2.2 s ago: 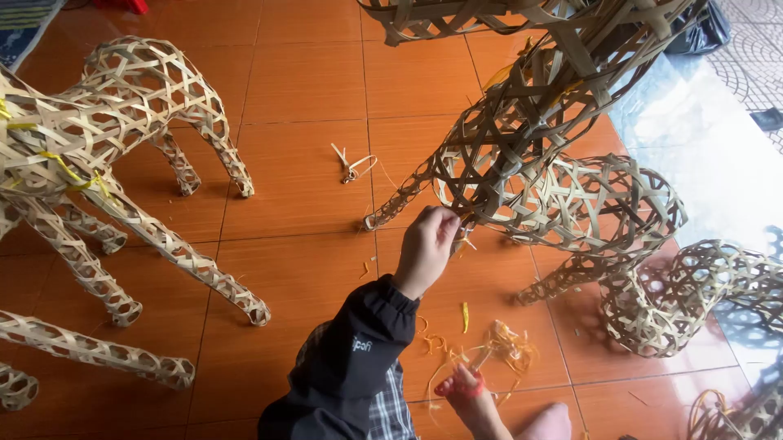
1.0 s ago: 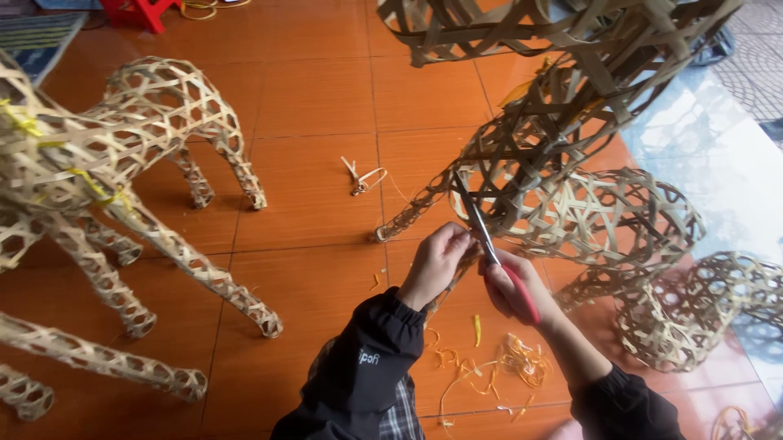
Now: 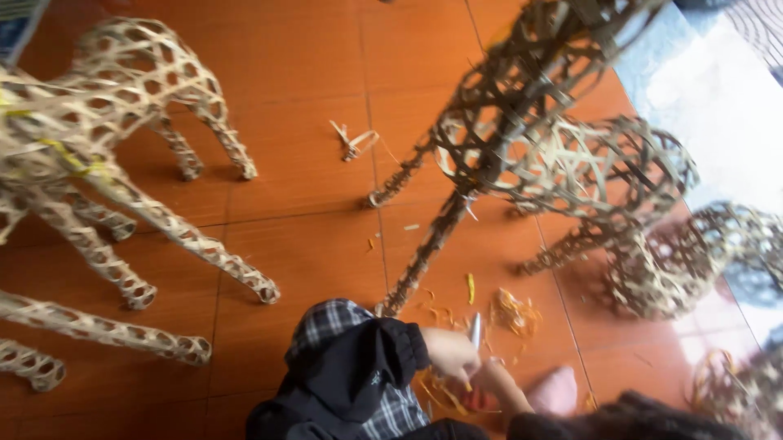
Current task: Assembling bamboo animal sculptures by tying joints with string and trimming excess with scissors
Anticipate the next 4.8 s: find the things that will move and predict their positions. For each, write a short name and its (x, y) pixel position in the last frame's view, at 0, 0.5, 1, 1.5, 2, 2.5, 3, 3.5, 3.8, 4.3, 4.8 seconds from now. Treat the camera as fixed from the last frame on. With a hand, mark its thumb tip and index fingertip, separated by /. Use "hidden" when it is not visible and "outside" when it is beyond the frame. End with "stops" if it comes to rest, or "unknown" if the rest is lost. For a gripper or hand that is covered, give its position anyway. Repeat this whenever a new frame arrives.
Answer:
woven bamboo animal sculpture: (563, 165) (563, 165) (564, 148) (543, 145) (546, 148) (543, 118) (487, 145) (499, 150) (495, 161) (493, 170) (499, 162)
length of orange string: hidden hidden hidden hidden hidden hidden hidden hidden hidden (461, 335) (481, 316)
left hand: (465, 380)/(461, 381) (451, 351)/(444, 335) (440, 251)/(422, 227) (433, 235)/(420, 225) (431, 238)/(414, 218) (420, 205)/(399, 180) (462, 246)/(463, 243) (462, 270)/(462, 274) (477, 287)/(465, 292) (465, 294)/(462, 288) (484, 280)/(484, 255)
right hand: (471, 382)/(478, 388) (459, 355)/(463, 349) (551, 261)/(596, 237) (549, 245)/(561, 237) (540, 258)/(563, 241) (527, 254)/(542, 239) (477, 223)/(481, 232) (456, 278)/(475, 275) (445, 294)/(467, 281) (469, 312)/(466, 316) (494, 312)/(494, 311)

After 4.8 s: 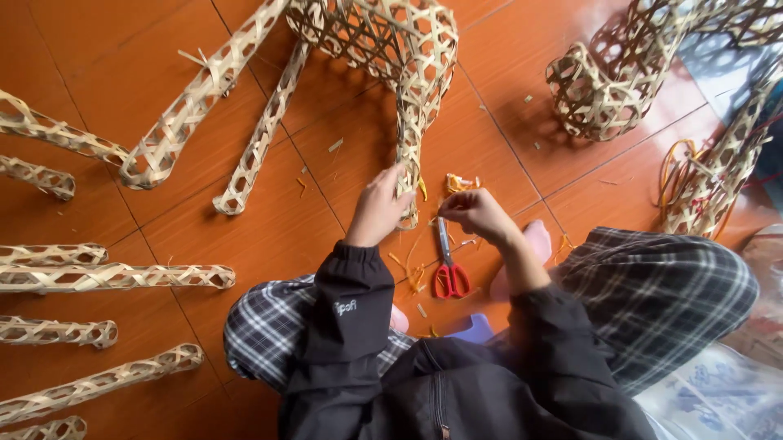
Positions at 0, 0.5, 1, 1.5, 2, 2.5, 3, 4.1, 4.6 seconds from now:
length of orange string: (431, 222) (509, 163) (462, 186) (426, 240) (422, 224) (414, 231) (405, 222) (415, 214) (412, 217)
left hand: (413, 192)/(405, 162) (415, 181)/(430, 177) (364, 173)/(369, 159) (404, 200)/(416, 183) (412, 196)/(429, 191) (389, 198)/(393, 194) (390, 199)/(397, 195) (409, 191)/(410, 194) (407, 199)/(411, 197)
right hand: (442, 214)/(442, 212) (595, 152)/(585, 151) (553, 193)/(548, 194) (484, 187)/(476, 183) (422, 217)/(426, 176) (423, 213)/(425, 211) (403, 210)/(406, 213) (418, 194)/(417, 205) (409, 199)/(405, 208)

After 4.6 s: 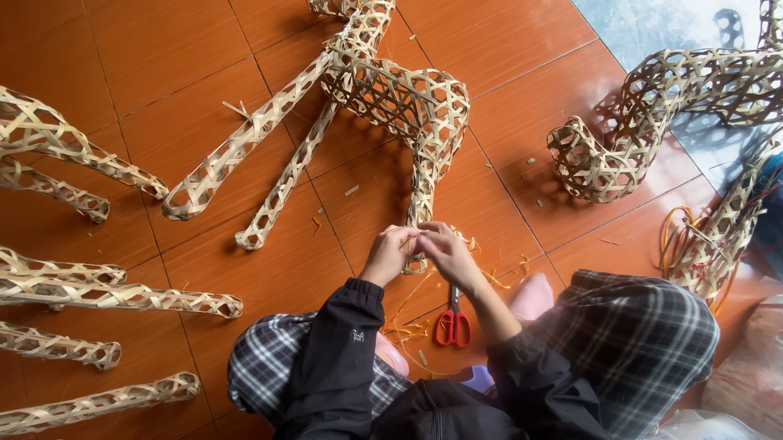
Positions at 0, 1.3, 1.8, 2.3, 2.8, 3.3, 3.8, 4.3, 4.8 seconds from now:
woven bamboo animal sculpture: (394, 100) (365, 115) (371, 115) (382, 104) (388, 100) (394, 99) (393, 96) (367, 107) (358, 115)
left hand: (414, 241)/(418, 239) (419, 238)/(418, 241) (397, 235)/(398, 240) (412, 245)/(402, 245) (410, 253)/(406, 255) (414, 245)/(401, 230) (410, 243)/(403, 249) (420, 226)/(418, 234) (423, 235)/(417, 248)
right hand: (416, 239)/(411, 247) (418, 243)/(417, 243) (429, 236)/(435, 234) (425, 242)/(427, 239) (425, 243)/(426, 240) (427, 240)/(430, 239) (426, 241)/(429, 242) (419, 243)/(419, 246) (422, 248)/(417, 246)

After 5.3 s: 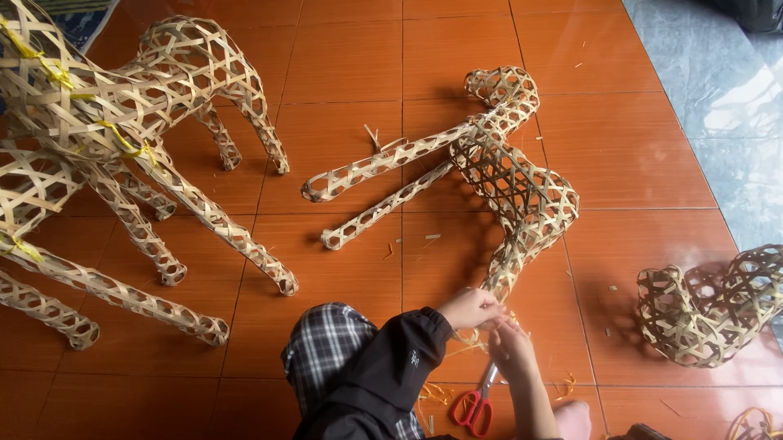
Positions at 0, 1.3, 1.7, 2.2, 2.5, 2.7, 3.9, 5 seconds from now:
red-handled scissors: (480, 398) (480, 398) (480, 398) (480, 398) (480, 398) (480, 398) (490, 384) (518, 402)
woven bamboo animal sculpture: (514, 181) (523, 183) (527, 183) (525, 182) (525, 180) (524, 181) (541, 178) (525, 176)
length of orange string: (486, 332) (478, 334) (479, 327) (473, 325) (472, 326) (472, 327) (478, 343) (467, 335)
left hand: (507, 308)/(495, 325) (487, 318)/(488, 315) (488, 299)/(492, 301) (471, 305)/(484, 277) (476, 317)/(475, 310) (476, 311)/(472, 309) (478, 305)/(475, 308) (476, 302)/(474, 307)
right hand: (495, 333)/(481, 331) (503, 316)/(495, 288) (487, 311)/(487, 305) (480, 314)/(481, 312) (485, 307)/(483, 308) (488, 311)/(485, 310) (470, 392)/(481, 396) (526, 400)/(490, 380)

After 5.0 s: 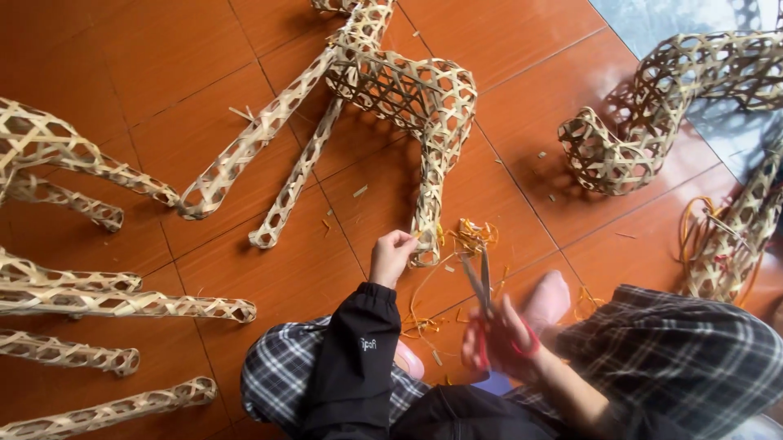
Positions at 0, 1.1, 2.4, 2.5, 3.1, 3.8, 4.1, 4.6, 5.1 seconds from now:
red-handled scissors: (489, 312) (433, 255) (499, 276) stops
length of orange string: (422, 275) (424, 262) (416, 290) stops
small bunch of thin bamboo strips: hidden hidden (737, 230) (737, 230) (691, 241) (679, 233) (651, 235) (610, 239) (456, 199)
left hand: (414, 241)/(415, 247) (418, 239)/(416, 241) (604, 357)/(603, 364) (573, 377)/(573, 375) (572, 377)/(572, 365) (559, 345)/(561, 347) (465, 270)/(469, 264) (397, 224)/(403, 226) (440, 222)/(454, 224)
right hand: (495, 308)/(459, 303) (445, 247)/(419, 268) (666, 278)/(666, 272) (660, 261)/(672, 258) (646, 248)/(659, 238) (636, 213)/(635, 210) (612, 230)/(617, 234) (602, 247)/(606, 245) (502, 262)/(479, 255)

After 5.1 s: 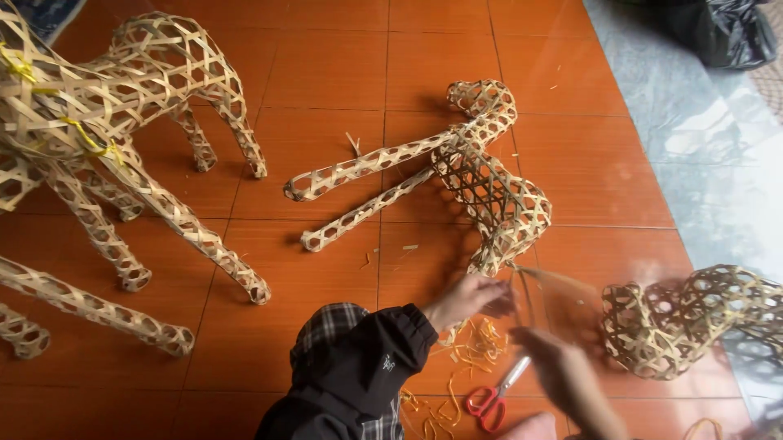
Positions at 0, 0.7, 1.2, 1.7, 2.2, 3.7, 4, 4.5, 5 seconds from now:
small bunch of thin bamboo strips: (529, 279) (508, 298) (515, 320) (502, 315) (498, 324) (493, 338) (498, 346) (521, 324) (590, 321)
left hand: (507, 289)/(515, 299) (484, 287)/(490, 276) (498, 311)/(510, 307) (496, 313)/(501, 313) (489, 321)/(486, 335) (456, 337)/(450, 342) (461, 347)/(456, 355) (485, 325)/(489, 332) (471, 299)/(474, 295)
right hand: (533, 356)/(516, 339) (512, 335)/(493, 340) (520, 328)/(502, 319) (504, 336)/(498, 339) (512, 338)/(509, 336) (500, 343)/(497, 348) (499, 338)/(500, 347) (485, 346)/(486, 325) (592, 338)/(584, 343)

